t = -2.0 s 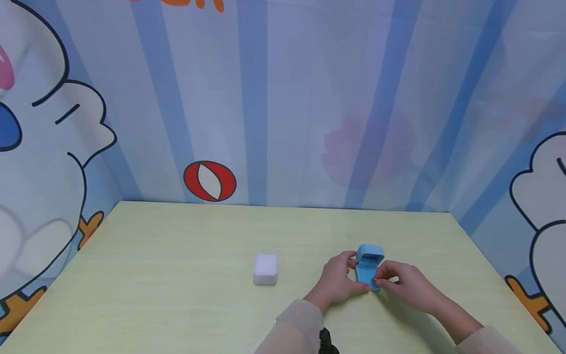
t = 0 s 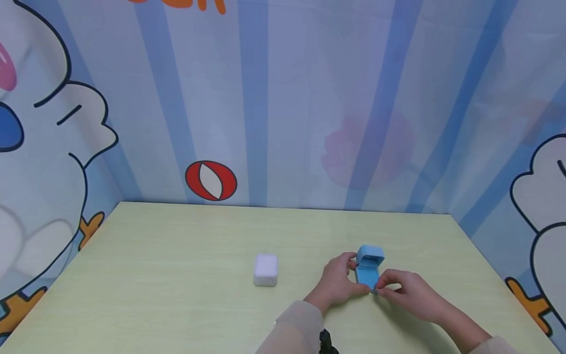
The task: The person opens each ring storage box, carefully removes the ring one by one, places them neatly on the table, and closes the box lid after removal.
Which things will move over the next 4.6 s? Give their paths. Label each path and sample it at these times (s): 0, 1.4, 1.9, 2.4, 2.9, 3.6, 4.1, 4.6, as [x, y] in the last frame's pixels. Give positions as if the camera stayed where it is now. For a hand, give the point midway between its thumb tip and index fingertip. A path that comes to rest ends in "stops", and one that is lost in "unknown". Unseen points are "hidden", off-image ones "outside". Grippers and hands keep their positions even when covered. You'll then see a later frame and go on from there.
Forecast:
thin metal ring: [376, 290] [376, 295] [376, 302] [375, 306] [376, 310] [375, 320] [377, 326] [378, 332]
right hand: [367, 282] [368, 287] [368, 289] [367, 294] [368, 299] [368, 308] [369, 312] [368, 316]

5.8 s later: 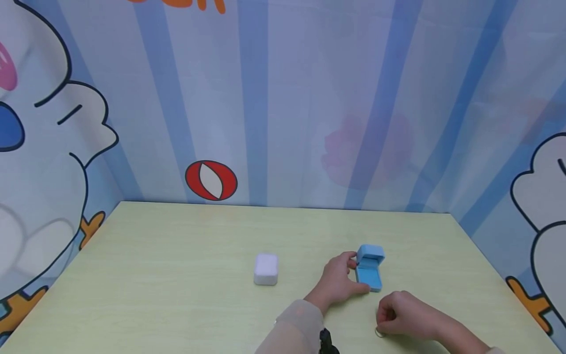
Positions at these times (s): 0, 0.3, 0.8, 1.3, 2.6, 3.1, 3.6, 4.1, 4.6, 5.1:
right hand: [369, 316] [369, 317] [369, 317] [369, 317] [366, 305] [366, 296] [368, 284] [371, 274] [371, 264] [372, 257]

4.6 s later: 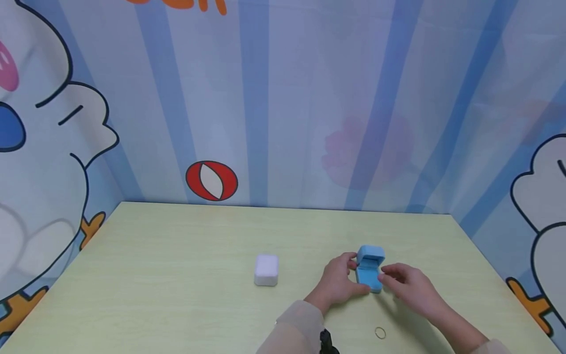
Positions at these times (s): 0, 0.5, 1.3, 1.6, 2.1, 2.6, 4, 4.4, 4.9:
right hand: [372, 264] [373, 258] [371, 251] [370, 248] [368, 245] [366, 246] [365, 250] stops

